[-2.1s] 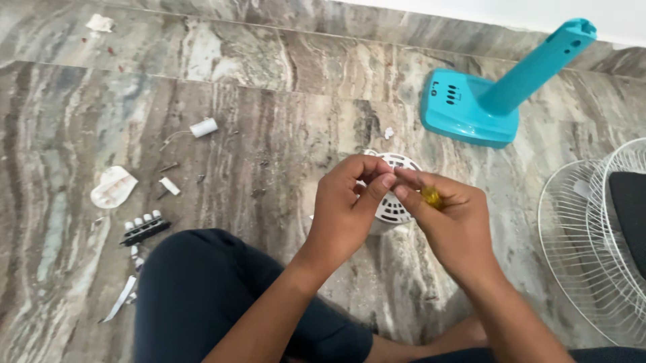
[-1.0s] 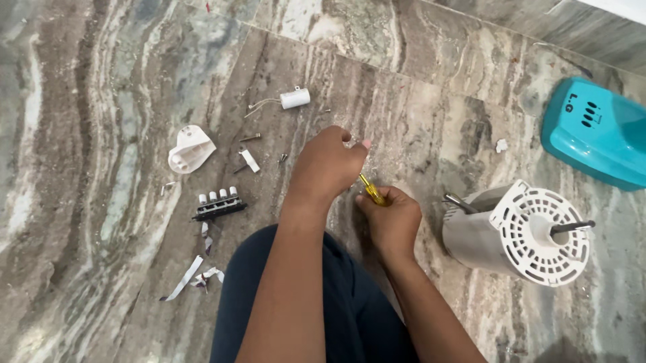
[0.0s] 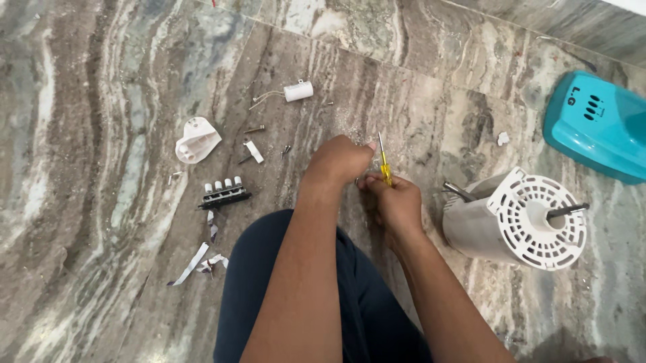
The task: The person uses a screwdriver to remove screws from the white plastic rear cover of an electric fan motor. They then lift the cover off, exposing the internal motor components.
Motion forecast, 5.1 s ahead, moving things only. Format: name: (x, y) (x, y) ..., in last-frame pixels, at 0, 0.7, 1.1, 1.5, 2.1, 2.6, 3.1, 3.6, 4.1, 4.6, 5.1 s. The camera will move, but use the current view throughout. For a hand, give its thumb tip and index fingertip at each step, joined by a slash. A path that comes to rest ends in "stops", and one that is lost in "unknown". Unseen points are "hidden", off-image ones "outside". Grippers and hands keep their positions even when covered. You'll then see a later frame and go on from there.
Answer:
left hand: (373, 146)/(352, 163) (371, 148)/(352, 166) (371, 150)/(357, 175) (370, 148)/(357, 171) (373, 150)/(358, 175) (371, 147)/(356, 171) (368, 145)/(349, 161) (369, 144)/(356, 170) (367, 144)/(352, 164) (366, 142)/(350, 159) (369, 145)/(354, 167)

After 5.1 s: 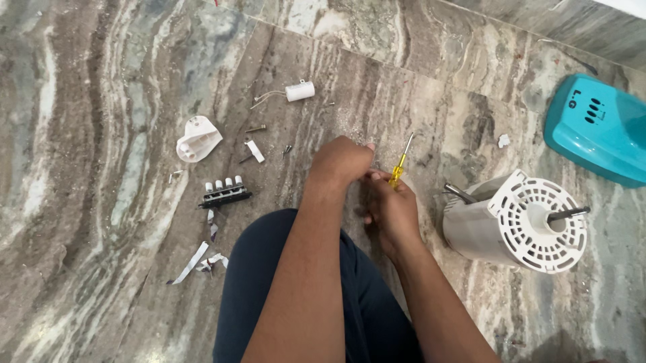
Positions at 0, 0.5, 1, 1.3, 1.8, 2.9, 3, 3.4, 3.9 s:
yellow-handled screwdriver: (399, 167) (400, 169) (480, 176) outside outside outside outside outside outside
white slotted plastic motor cover: (541, 223) (541, 223) (541, 223) (529, 237) (557, 244) (556, 253) (554, 257) (548, 272) (536, 258)
fan motor in white housing: (487, 221) (487, 221) (487, 221) (523, 277) (589, 301) (605, 316) (601, 317) (595, 318) (577, 304)
left hand: (370, 146)/(356, 167) (373, 146)/(354, 160) (404, 123)/(384, 109) (510, 235)/(510, 179) (553, 291)/(529, 220) (569, 314)/(559, 257) (577, 316)/(560, 252) (576, 332)/(560, 243) (567, 315)/(535, 227)
right hand: (376, 175)/(367, 175) (378, 175)/(369, 174) (463, 204)/(442, 201) (634, 281)/(602, 262) (645, 286)/(619, 264) outside outside outside outside

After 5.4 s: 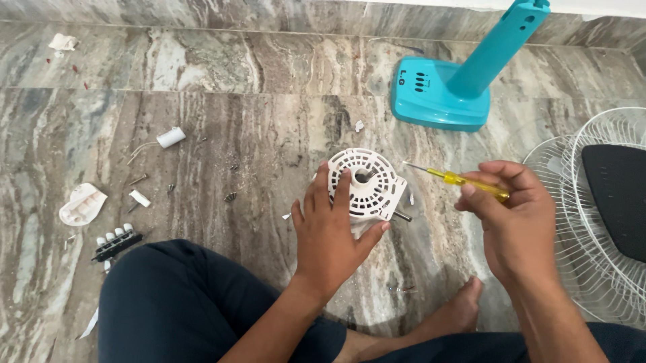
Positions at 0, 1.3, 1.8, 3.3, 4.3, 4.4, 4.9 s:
yellow-handled screwdriver: (454, 178) (414, 219) (423, 228) (427, 217) (444, 186) (444, 184) (434, 182)
left hand: (385, 226)/(344, 170) (384, 224)/(341, 173) (380, 222)/(340, 172) (377, 217)/(340, 172) (381, 225)/(346, 175) (380, 226)/(346, 175) (372, 228)/(340, 156)
right hand: (470, 188)/(481, 167) (418, 223)/(419, 209) (428, 234)/(429, 226) (431, 224)/(432, 208) (452, 197)/(453, 187) (451, 197)/(455, 186) (443, 194)/(447, 180)

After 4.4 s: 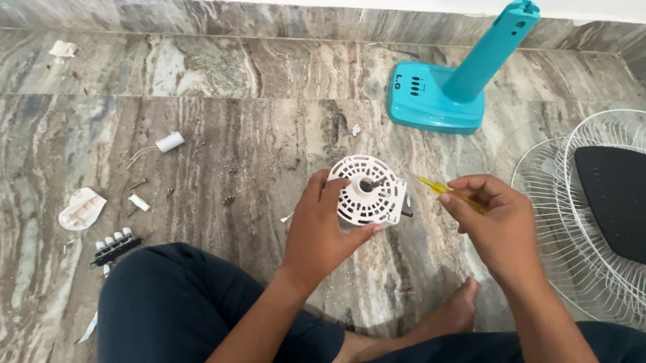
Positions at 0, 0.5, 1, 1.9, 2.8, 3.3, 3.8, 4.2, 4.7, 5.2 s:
yellow-handled screwdriver: (439, 188) (429, 185) (419, 185) (418, 189) (434, 186) (403, 198) (398, 199) (411, 198) (417, 195) (437, 188)
white slotted plastic motor cover: (364, 190) (367, 195) (378, 206) (368, 208) (368, 221) (377, 218) (380, 223) (379, 231) (378, 228) (384, 219)
fan motor in white housing: (362, 206) (363, 207) (371, 216) (367, 218) (365, 229) (372, 227) (375, 232) (375, 237) (374, 235) (379, 228)
left hand: (377, 229)/(343, 180) (369, 231)/(337, 161) (363, 236)/(359, 173) (349, 223)/(356, 174) (346, 209)/(359, 177) (357, 207)/(364, 177) (365, 211)/(372, 180) (360, 213)/(376, 185) (361, 210)/(378, 185) (364, 202)/(362, 183)
right hand: (446, 200)/(450, 189) (438, 197)/(442, 184) (427, 190)/(433, 182) (428, 194)/(424, 189) (447, 193)/(444, 185) (409, 207)/(414, 198) (400, 211)/(406, 200) (418, 204)/(419, 193) (429, 200)/(424, 195) (416, 197)/(421, 206)

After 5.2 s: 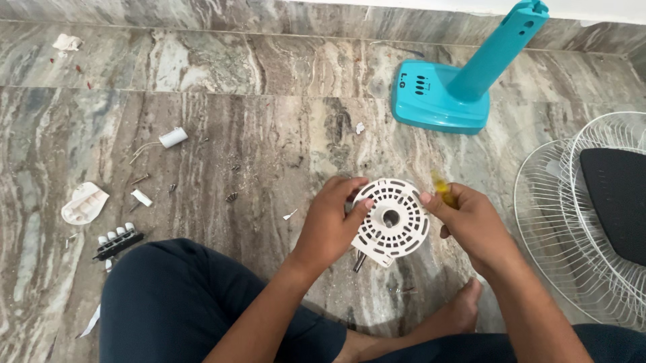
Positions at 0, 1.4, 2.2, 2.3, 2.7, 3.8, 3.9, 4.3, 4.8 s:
yellow-handled screwdriver: (443, 189) (436, 180) (439, 177) (433, 181) (433, 173) (460, 176) (457, 174) (429, 172) (428, 172)
white slotted plastic motor cover: (390, 219) (368, 200) (374, 208) (376, 207) (380, 202) (386, 201) (386, 202) (391, 210) (391, 210)
fan motor in white housing: (385, 228) (364, 219) (373, 219) (376, 218) (386, 212) (388, 212) (388, 212) (396, 216) (397, 216)
left hand: (370, 201)/(368, 182) (353, 185)/(332, 185) (370, 222)/(345, 180) (378, 220)/(352, 177) (390, 214)/(358, 174) (393, 211)/(361, 167) (393, 215)/(361, 168) (402, 226)/(372, 177) (405, 228)/(374, 176)
right hand: (422, 197)/(427, 207) (396, 204)/(417, 199) (398, 206)/(421, 197) (397, 206)/(420, 200) (399, 205)/(417, 183) (412, 203)/(437, 193) (413, 201)/(436, 191) (404, 201)/(428, 193) (407, 202)/(429, 192)

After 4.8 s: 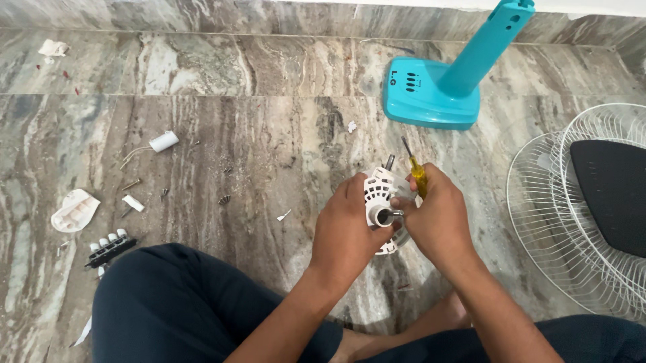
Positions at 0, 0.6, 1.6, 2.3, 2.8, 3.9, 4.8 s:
yellow-handled screwdriver: (417, 170) (444, 166) (454, 168) (438, 168) (438, 169) (423, 178) (423, 177)
white slotted plastic motor cover: (381, 209) (367, 192) (378, 191) (381, 186) (387, 177) (373, 174) (382, 209)
fan motor in white housing: (387, 215) (367, 207) (376, 208) (373, 217) (378, 211) (380, 212) (382, 237)
left hand: (395, 227)/(363, 175) (382, 206)/(341, 169) (363, 200)/(347, 191) (350, 203)/(353, 208) (359, 206)/(343, 168) (362, 199)/(357, 179) (367, 219)/(357, 211)
right hand: (397, 201)/(418, 190) (410, 195)/(423, 187) (407, 196)/(431, 186) (393, 208)/(415, 170) (395, 211)/(423, 177) (381, 220)/(409, 186) (387, 215)/(411, 192)

